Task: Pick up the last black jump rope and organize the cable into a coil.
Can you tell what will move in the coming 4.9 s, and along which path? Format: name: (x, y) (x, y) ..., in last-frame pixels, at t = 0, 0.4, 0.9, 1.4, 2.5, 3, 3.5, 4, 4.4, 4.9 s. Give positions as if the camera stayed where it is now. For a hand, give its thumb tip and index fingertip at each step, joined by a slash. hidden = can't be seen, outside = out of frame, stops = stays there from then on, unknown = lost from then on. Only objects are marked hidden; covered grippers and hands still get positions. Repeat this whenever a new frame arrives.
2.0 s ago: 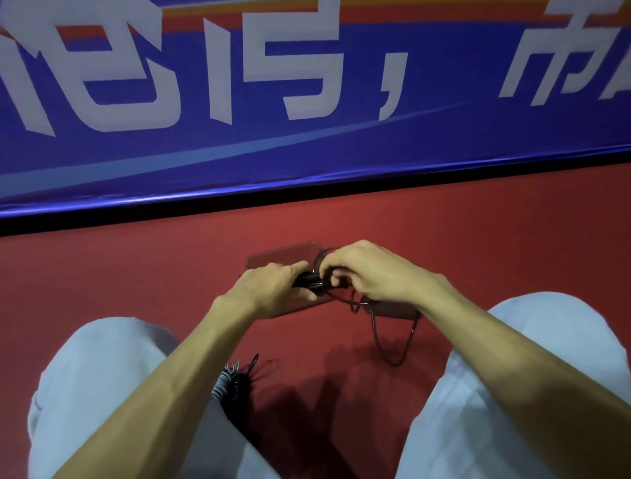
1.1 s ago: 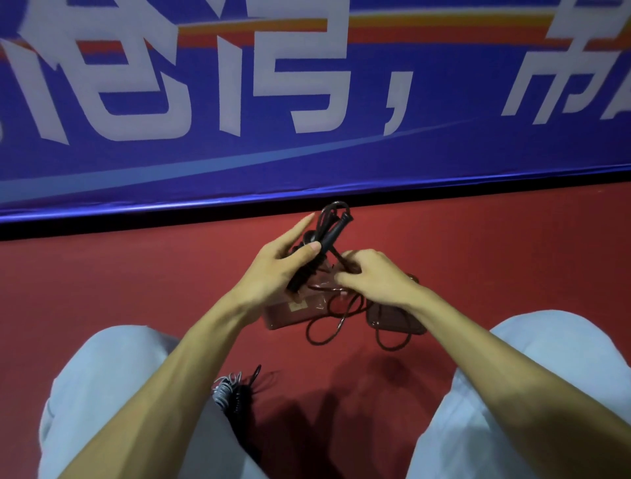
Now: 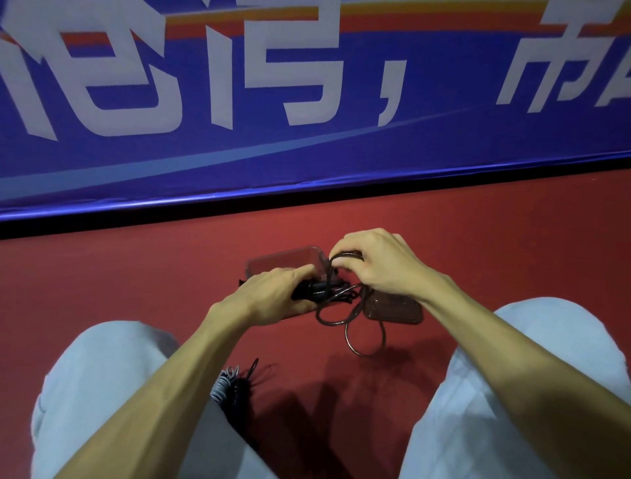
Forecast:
black jump rope: (312, 290) (315, 294) (307, 254) (282, 238) (311, 295) (295, 256) (278, 246) (301, 276) (315, 302) (305, 296)
left hand: (316, 303)/(316, 285) (332, 303)/(322, 283) (314, 260)/(325, 247) (291, 236)/(290, 230) (333, 312)/(332, 284) (301, 236)/(315, 230) (281, 229)/(287, 223) (310, 282)/(309, 260) (329, 320)/(332, 294) (318, 310)/(324, 304)
right hand: (331, 257)/(326, 258) (331, 256)/(335, 255) (345, 262)/(338, 263) (324, 304)/(323, 291) (333, 268)/(334, 266) (320, 290)/(319, 277) (318, 301)/(315, 292) (332, 289)/(329, 294) (334, 281)/(327, 279) (351, 289)/(348, 286)

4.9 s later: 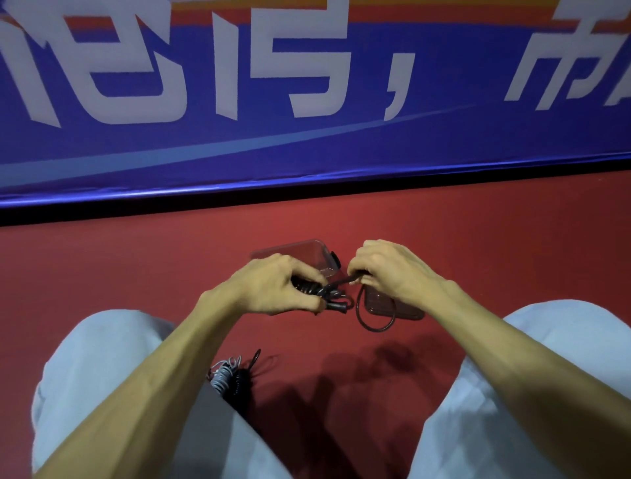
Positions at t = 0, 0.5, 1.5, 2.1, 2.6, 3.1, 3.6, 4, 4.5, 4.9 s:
black jump rope: (311, 287) (272, 248) (284, 246) (293, 264) (273, 251) (283, 253) (308, 276) (326, 282) (276, 241) (249, 238)
left hand: (325, 301)/(330, 296) (275, 214)/(283, 234) (290, 222)/(301, 231) (310, 233)/(320, 247) (282, 222)/(288, 234) (293, 222)/(299, 225) (317, 287)/(315, 260) (360, 301)/(347, 282) (280, 207)/(290, 218) (246, 203)/(252, 216)
right hand: (357, 283)/(354, 279) (333, 269)/(334, 272) (354, 292)/(361, 300) (330, 234)/(315, 229) (321, 238)/(310, 245) (314, 254)/(351, 273) (340, 268)/(327, 272) (339, 242)/(339, 246) (330, 262)/(351, 277) (337, 247)/(326, 255)

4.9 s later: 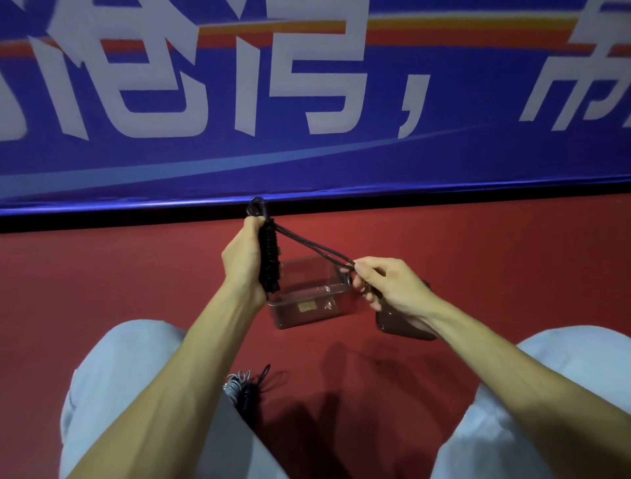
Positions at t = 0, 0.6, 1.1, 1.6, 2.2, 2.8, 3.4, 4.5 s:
black jump rope: (268, 254) (282, 261) (298, 268) (299, 265) (340, 307) (318, 282) (300, 254) (313, 297)
left hand: (266, 220)/(272, 232) (290, 229)/(296, 242) (315, 233)/(323, 244) (319, 271)/(305, 246) (366, 314)/(355, 310) (331, 255)/(341, 228) (311, 246)/(313, 234) (332, 261)/(338, 258)
right hand: (354, 265)/(344, 273) (390, 272)/(383, 280) (318, 278)/(314, 294) (349, 290)/(338, 296) (350, 264)/(347, 267) (355, 267)/(358, 295) (336, 298)/(339, 302) (355, 230)/(358, 263)

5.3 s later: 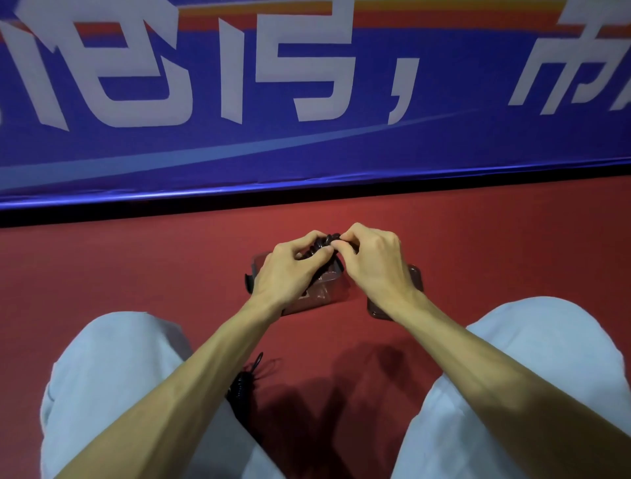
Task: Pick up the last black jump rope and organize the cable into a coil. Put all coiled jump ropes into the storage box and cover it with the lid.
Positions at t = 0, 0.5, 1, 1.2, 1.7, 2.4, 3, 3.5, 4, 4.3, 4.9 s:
black jump rope: (317, 259) (316, 248) (316, 259) (311, 269) (312, 274) (283, 293) (268, 340) (274, 304) (291, 268) (290, 276) (294, 280)
grey jump rope with black handles: hidden hidden hidden hidden hidden hidden (219, 386) (238, 321) (274, 267) (275, 274) (277, 286)
left hand: (333, 243)/(337, 238) (331, 240)/(335, 239) (331, 262)/(326, 248) (326, 271)/(327, 254) (328, 269)/(331, 261) (267, 294)/(277, 275) (228, 401)/(210, 377) (242, 320)/(242, 323) (279, 263)/(275, 270) (282, 276)/(276, 279) (251, 275)/(256, 273)
right hand: (335, 240)/(344, 245) (339, 237)/(347, 243) (333, 238)/(336, 248) (361, 218)/(365, 232) (370, 210)/(371, 219) (274, 280)/(281, 275) (260, 325)/(267, 321) (269, 290)/(268, 292) (285, 258)/(286, 260) (282, 265)/(285, 266) (281, 276)/(277, 278)

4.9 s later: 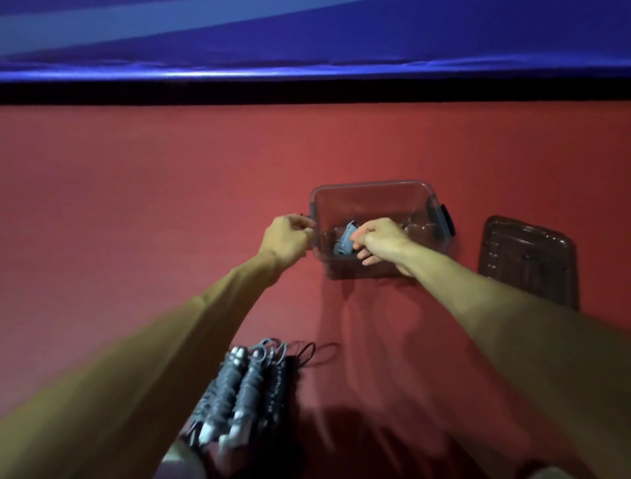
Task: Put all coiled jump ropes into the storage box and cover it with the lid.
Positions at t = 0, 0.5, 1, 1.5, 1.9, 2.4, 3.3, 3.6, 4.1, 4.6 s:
grey jump rope with white handles: (223, 393) (223, 393) (218, 394) (278, 304) (353, 224) (354, 236) (342, 245) (342, 245) (342, 245) hidden
black jump rope: (277, 395) (277, 395) (278, 393) (335, 317) (393, 225) (384, 238) stops
grey jump rope with black handles: (190, 430) (190, 430) (190, 430) (190, 430) (190, 430) (190, 430) (190, 430) (193, 400) (182, 370) (312, 248)
grey jump rope with white handles: (248, 395) (248, 395) (248, 395) (248, 395) (248, 395) (248, 395) (248, 395) (257, 389) (269, 364) (362, 246)
left hand: (310, 237)/(318, 233) (229, 379)/(226, 374) (224, 389)/(216, 373) (287, 299)/(280, 303) (359, 215)/(345, 211) (348, 219)/(350, 225) (212, 376)/(208, 375) (216, 399)/(186, 392) (208, 357)/(200, 363) (320, 242)/(322, 251)
right hand: (356, 239)/(351, 242) (281, 373)/(287, 391) (261, 394)/(298, 373) (320, 315)/(339, 296) (389, 209)/(407, 208) (389, 224)/(385, 226) (267, 375)/(270, 378) (238, 398)/(273, 370) (258, 370)/(267, 354) (347, 245)/(364, 234)

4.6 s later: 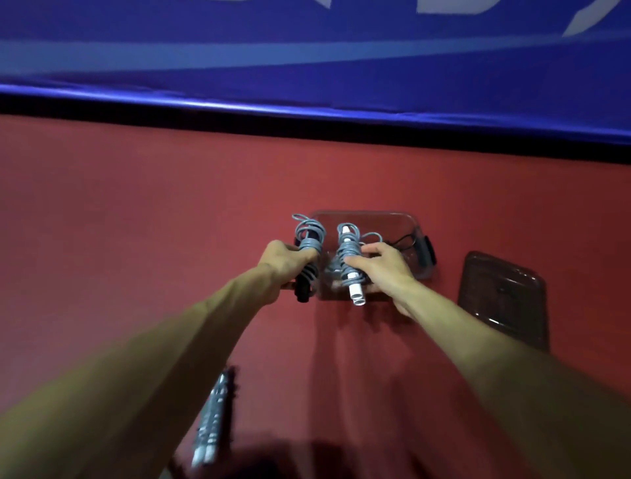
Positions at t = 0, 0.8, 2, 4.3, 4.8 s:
grey jump rope with black handles: (308, 257) (343, 251) (338, 253) stops
grey jump rope with white handles: (352, 262) (365, 255) (354, 265) hidden hidden
grey jump rope with white handles: (211, 420) (211, 420) (216, 401) (357, 256) (357, 256)
black jump rope: hidden hidden outside (382, 255) (382, 255)
translucent brown box lid: (504, 299) (504, 299) (504, 299) hidden (468, 316)
left hand: (314, 256)/(316, 263) (330, 244)/(335, 243) (228, 417)/(195, 413) (436, 306)/(447, 303) (418, 326)/(426, 325)
right hand: (339, 259)/(354, 251) (369, 250)/(363, 251) (220, 465)/(249, 478) unknown

